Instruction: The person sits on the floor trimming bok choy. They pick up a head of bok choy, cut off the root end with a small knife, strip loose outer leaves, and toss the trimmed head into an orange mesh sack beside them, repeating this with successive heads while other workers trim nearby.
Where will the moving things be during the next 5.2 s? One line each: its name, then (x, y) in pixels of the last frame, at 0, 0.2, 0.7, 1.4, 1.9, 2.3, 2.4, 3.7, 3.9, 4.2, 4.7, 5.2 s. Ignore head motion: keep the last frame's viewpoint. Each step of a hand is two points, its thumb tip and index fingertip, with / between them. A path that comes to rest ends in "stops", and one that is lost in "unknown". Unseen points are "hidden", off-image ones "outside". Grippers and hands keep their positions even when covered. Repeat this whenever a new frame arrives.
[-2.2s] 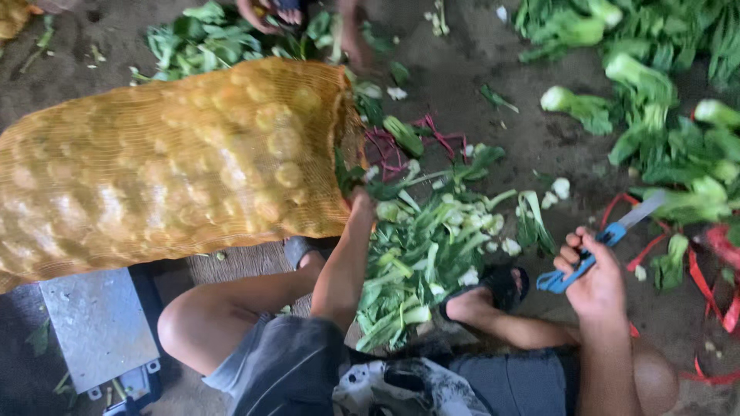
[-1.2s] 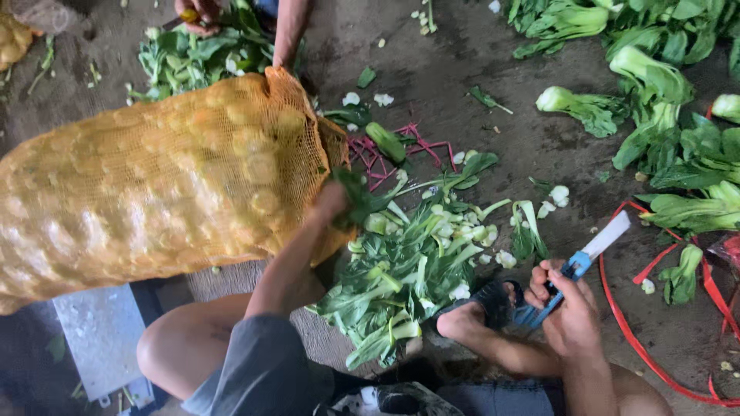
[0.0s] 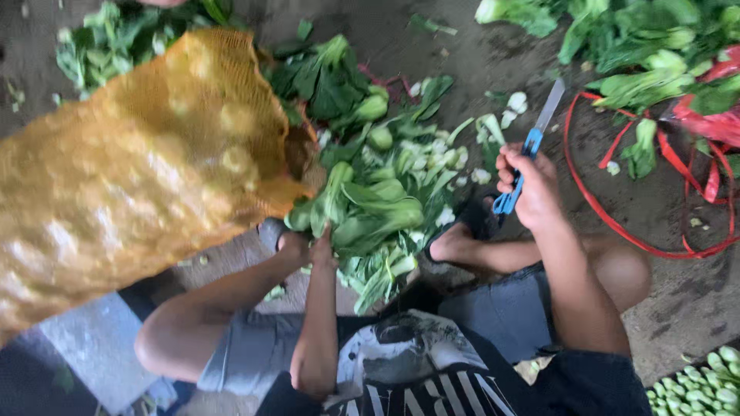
blue-handled knife: (532, 143) (529, 145) (536, 158) (430, 214) (431, 216) (431, 213) (433, 215) hidden hidden (535, 90) (473, 199) (404, 211)
large bok choy head: (387, 220) (399, 249) (410, 244) (399, 203) (402, 203) (403, 210) (403, 211) (432, 206) (424, 213) (487, 51) hidden hidden
large bok choy head: (328, 202) (336, 201) (325, 199) (325, 199) (325, 199) (325, 199) (325, 199) (325, 199) (325, 199) (325, 199) (329, 200) (366, 206)
left hand: (320, 214)/(317, 213) (323, 224)/(312, 220) (423, 259)/(408, 229) (418, 227)/(406, 192) (419, 229)/(404, 187) (421, 233)/(405, 194) (418, 234)/(404, 195) (354, 212)/(354, 209) (367, 241)/(357, 233) (388, 214)/(380, 195) (359, 191)/(336, 178) (396, 222)/(374, 184)
right hand: (511, 155)/(508, 153) (509, 155)/(505, 154) (517, 170)/(507, 171) (436, 198)/(444, 211) (437, 201)/(449, 220) (439, 197)/(449, 211) (439, 198)/(449, 213) (454, 183)/(435, 181) (459, 186)/(440, 189) (567, 36)/(535, 38) (461, 198)/(453, 204) (414, 197)/(421, 211)

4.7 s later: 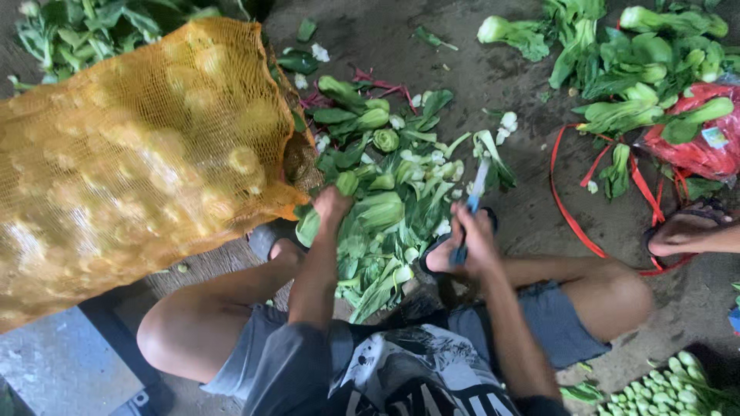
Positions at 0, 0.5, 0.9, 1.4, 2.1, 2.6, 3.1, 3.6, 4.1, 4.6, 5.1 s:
blue-handled knife: (472, 206) (411, 214) (413, 220) (422, 205) (526, 177) (460, 154) (401, 133) (392, 191) (401, 190) (410, 186) (405, 197)
large bok choy head: (330, 202) (381, 208) (385, 214) (401, 231) (474, 223) (426, 192) (381, 163) (389, 218) (399, 214) (405, 207) (403, 218)
large bok choy head: (377, 211) hidden hidden hidden (373, 210) (356, 158) (347, 150) (358, 177) (368, 185) (367, 189) (368, 191)
left hand: (358, 194)/(334, 181) (404, 224)/(383, 187) (405, 233)/(389, 198) (402, 218)/(396, 189) (393, 227)/(377, 191) (380, 177)/(377, 150) (371, 173)/(372, 140) (384, 204)/(359, 153) (391, 214)/(359, 158) (392, 221)/(367, 163) (389, 218)/(370, 164)
right hand: (461, 204)/(452, 210) (422, 201)/(426, 215) (421, 206)/(428, 222) (417, 214)/(416, 194) (494, 214)/(489, 184) (401, 160)/(406, 143) (376, 173)/(382, 144) (398, 224)/(400, 183) (405, 223)/(408, 181) (417, 210)/(425, 174) (414, 225)/(415, 190)

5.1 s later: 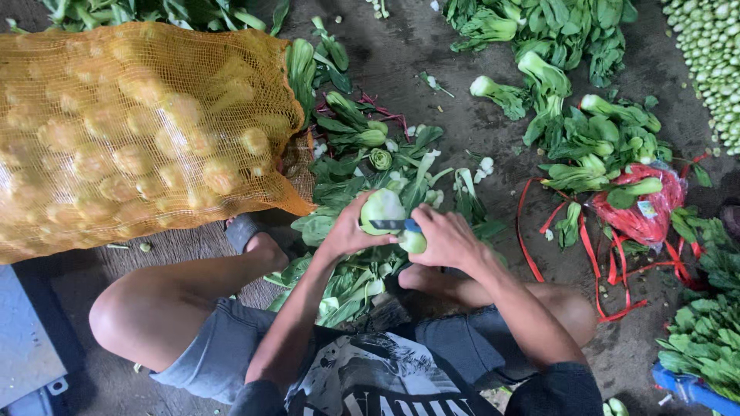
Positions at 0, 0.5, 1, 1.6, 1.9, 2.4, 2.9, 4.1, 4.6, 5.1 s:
blue-handled knife: (409, 225) (422, 216) (423, 195) (401, 223) (436, 202) (504, 162) (426, 200) (404, 238) (411, 229) (400, 243)
large bok choy head: (413, 240) (423, 228) (404, 251) (373, 263) (436, 171) hidden hidden hidden hidden hidden
large bok choy head: (382, 213) (385, 221) (376, 222) (364, 230) (399, 150) hidden hidden hidden hidden hidden
medium bok choy head: (361, 139) (361, 139) (361, 139) (361, 139) (361, 134) (361, 128) (361, 168) (375, 237) (378, 251) (382, 269)
left hand: (394, 242)/(383, 191) (393, 256)/(390, 202) (387, 216)/(381, 180) (389, 211)/(374, 203) (372, 177)/(374, 163) (372, 144)/(382, 115) (361, 182)/(360, 153) (382, 264)/(383, 243) (385, 274)/(387, 249) (367, 229)/(373, 224)
right hand: (413, 252)/(420, 220) (422, 238)/(431, 206) (410, 246)/(394, 213) (387, 225)/(382, 221) (467, 135)/(458, 138) (511, 140)/(506, 148) (421, 207)/(419, 214) (419, 226)/(424, 244) (415, 228)/(420, 239) (383, 262)/(379, 248)

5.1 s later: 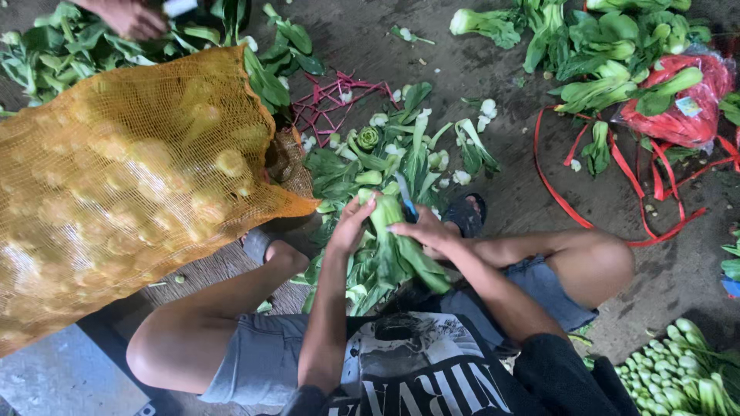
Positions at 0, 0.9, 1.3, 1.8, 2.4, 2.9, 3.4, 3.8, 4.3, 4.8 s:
blue-handled knife: (409, 206) (514, 71) (464, 134) (420, 191) (412, 189) (433, 174) (426, 181) (451, 185) (412, 189) (432, 172)
medium bok choy head: (395, 237) (449, 26) hidden hidden hidden hidden hidden hidden hidden hidden
small bok choy head: hidden (382, 193) (382, 193) (380, 186) (389, 198) (396, 204) (434, 216) (437, 210) (421, 200) (433, 187)
small bok choy head: (368, 178) (368, 178) (368, 178) (368, 178) (368, 178) (368, 178) (368, 178) (366, 178) (383, 188) (387, 198)
left hand: (371, 200)/(378, 193) (387, 222)/(379, 229) (370, 206)/(368, 207) (390, 198)/(387, 181) (401, 211)/(402, 197) (405, 219)/(407, 201) (377, 197)/(377, 198) (375, 186)/(372, 163) (398, 203)/(389, 185) (399, 209)/(396, 195)
right hand: (395, 230)/(390, 216) (503, 42)/(493, 41) (376, 179)/(393, 179) (412, 190)/(405, 190) (414, 174)/(423, 186) (433, 160)/(442, 185) (414, 205)/(418, 196) (430, 205)/(437, 192) (411, 199)/(414, 185) (424, 191)/(428, 174)

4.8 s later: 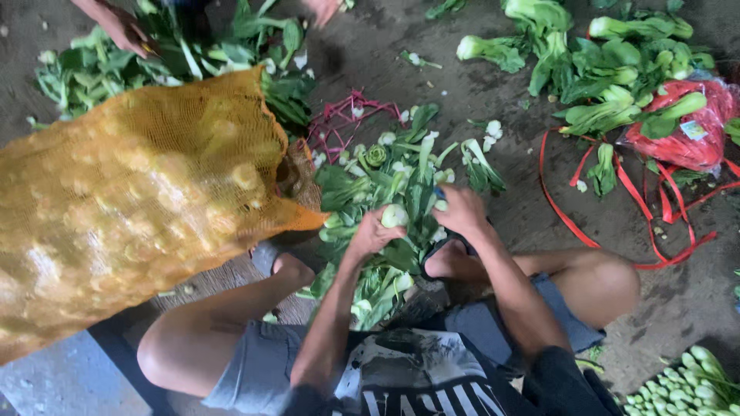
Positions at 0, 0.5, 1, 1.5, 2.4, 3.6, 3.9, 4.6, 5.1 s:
blue-handled knife: (438, 193) (447, 196) (409, 218) (408, 195) (451, 189) (595, 122) (569, 139) (512, 153) (487, 176)
small bok choy head: (439, 208) (427, 215) (402, 229) (413, 208) (444, 204) (595, 98) hidden hidden hidden
small bok choy head: (393, 217) (423, 223) hidden hidden (445, 195) (602, 89) hidden hidden hidden
small bok choy head: hidden hidden (366, 197) (381, 188) (382, 193) (582, 106) hidden hidden hidden
medium bok choy head: hidden hidden hidden hidden hidden hidden hidden (264, 141) (251, 161)
left hand: (405, 229)/(402, 215) (369, 194)/(361, 180) (394, 205)/(389, 191) (394, 196)/(390, 186) (388, 202)/(395, 196) (346, 166)/(353, 170) (273, 154)/(285, 152) (235, 97)/(228, 107) (254, 136)/(232, 132)
right hand: (430, 211)/(435, 195) (425, 220)/(421, 207) (401, 238)/(410, 207) (407, 208)/(410, 182) (435, 210)/(443, 187) (612, 76)/(602, 72) (554, 140)/(547, 136) (506, 160)/(512, 155) (490, 188)/(495, 179)

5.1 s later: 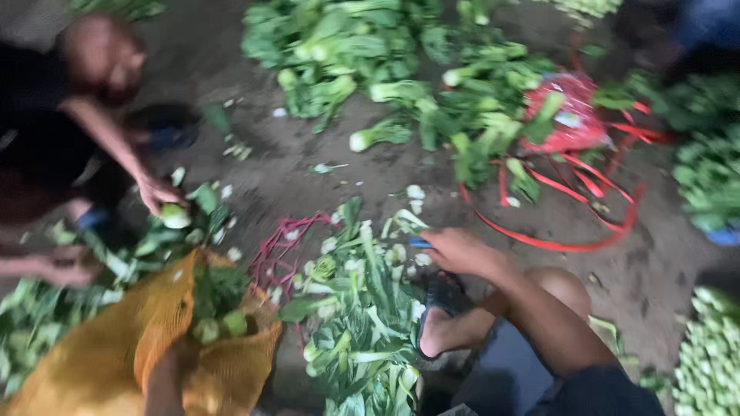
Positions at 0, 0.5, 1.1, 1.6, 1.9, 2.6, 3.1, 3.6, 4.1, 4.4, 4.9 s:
blue-handled knife: (419, 243) (418, 250) (419, 254) (377, 308) (385, 310) (396, 276) (392, 279) (401, 273) (441, 221) (405, 268) (372, 310)
medium bok choy head: (208, 328) (275, 318) (348, 306) (354, 314) (363, 314) (371, 318) (390, 322) (406, 310) (430, 261) (403, 280) (382, 320)
medium bok choy head: hidden hidden hidden (307, 348) (307, 348) (307, 348) (307, 348) (307, 348) (327, 319) (321, 310) (311, 374)
left hand: (200, 306)/(179, 311) (300, 323)/(284, 305) (364, 312)/(344, 294) (381, 320)/(353, 300) (389, 322)/(366, 301) (395, 333)/(376, 312) (359, 307)/(369, 292) (372, 309)/(376, 302) (370, 313)/(345, 286) (371, 303)/(339, 282) (374, 321)/(333, 302)
right hand: (426, 252)/(426, 241) (426, 258)/(424, 250) (416, 264)/(426, 257) (376, 294)/(390, 299) (382, 295)/(395, 298) (396, 274)/(412, 282) (390, 310)/(385, 297) (397, 309)/(388, 289) (426, 256)/(419, 232) (404, 295)/(400, 265) (382, 326)/(377, 300)

